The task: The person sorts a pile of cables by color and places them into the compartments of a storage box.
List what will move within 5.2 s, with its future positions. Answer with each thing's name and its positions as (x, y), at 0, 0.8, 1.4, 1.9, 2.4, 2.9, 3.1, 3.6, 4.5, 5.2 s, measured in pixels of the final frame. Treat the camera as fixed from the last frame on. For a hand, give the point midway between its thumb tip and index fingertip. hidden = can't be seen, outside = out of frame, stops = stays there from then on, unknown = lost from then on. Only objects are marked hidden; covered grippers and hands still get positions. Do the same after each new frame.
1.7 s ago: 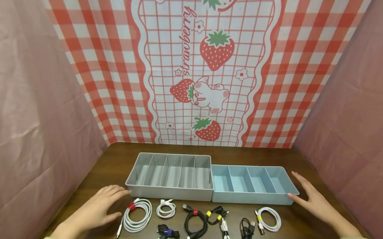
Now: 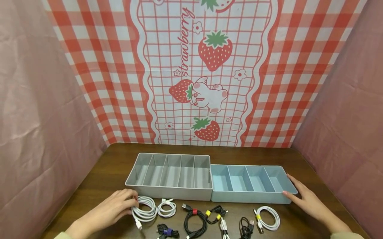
large white coiled cable with red strap: (144, 210) (147, 201) (145, 194) (144, 185) (144, 170) (149, 163) (150, 163) (154, 166) (156, 171) (156, 172)
left hand: (141, 210) (148, 195) (143, 187) (141, 178) (141, 166) (148, 157) (151, 157) (157, 158) (158, 164) (157, 165)

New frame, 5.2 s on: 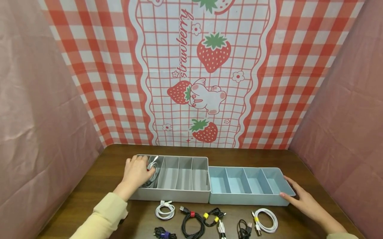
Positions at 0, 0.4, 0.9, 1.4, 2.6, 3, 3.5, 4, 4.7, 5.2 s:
small white coiled cable: (165, 211) (165, 211) (165, 211) (165, 211) (166, 211) (167, 211) (166, 213) (164, 211) (166, 197) (167, 185)
left hand: (155, 167) (156, 167) (157, 174) (160, 189) (166, 214) (165, 211) (166, 209) (166, 203) (166, 188) (167, 177)

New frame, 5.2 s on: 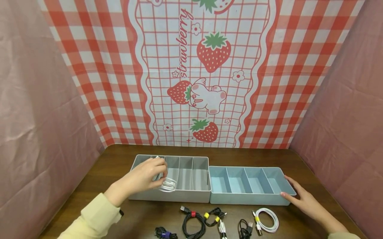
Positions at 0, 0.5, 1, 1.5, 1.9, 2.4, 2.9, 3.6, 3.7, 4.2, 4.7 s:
small white coiled cable: (168, 185) (170, 176) (170, 174) (170, 172) (169, 174) (169, 175) (169, 182) stops
left hand: (168, 177) (170, 170) (170, 167) (171, 167) (171, 168) (171, 169) (171, 169) (174, 170) (175, 170) (180, 170) (186, 172)

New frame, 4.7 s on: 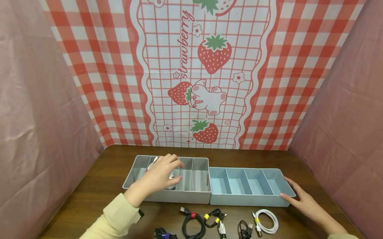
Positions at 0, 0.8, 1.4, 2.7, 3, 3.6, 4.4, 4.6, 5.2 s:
white bundled cable with black strap: (222, 232) (222, 232) (222, 232) (222, 232) (222, 232) (220, 232) (223, 232) (224, 232) (219, 223)
left hand: (187, 173) (202, 183) (215, 194) (225, 226) (225, 228) (223, 225) (223, 226) (223, 225) (220, 217)

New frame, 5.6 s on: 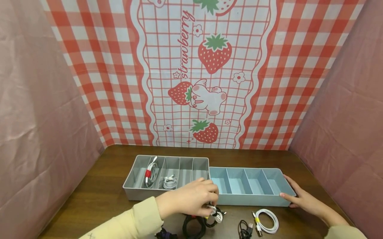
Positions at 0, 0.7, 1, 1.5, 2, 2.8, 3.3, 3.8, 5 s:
white bundled cable with black strap: (215, 213) (209, 194) (205, 186) (196, 171) (191, 169) (187, 170) (184, 169) (182, 170) (186, 178)
left hand: (216, 207) (209, 188) (204, 179) (195, 166) (191, 165) (186, 165) (183, 165) (184, 167) (189, 170)

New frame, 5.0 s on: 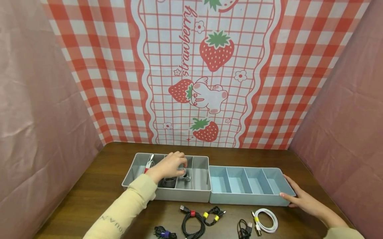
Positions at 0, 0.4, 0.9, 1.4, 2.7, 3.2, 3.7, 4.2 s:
left hand: (189, 169) (190, 167) (190, 166) (194, 167) (205, 172) (218, 182) (232, 196) (246, 203)

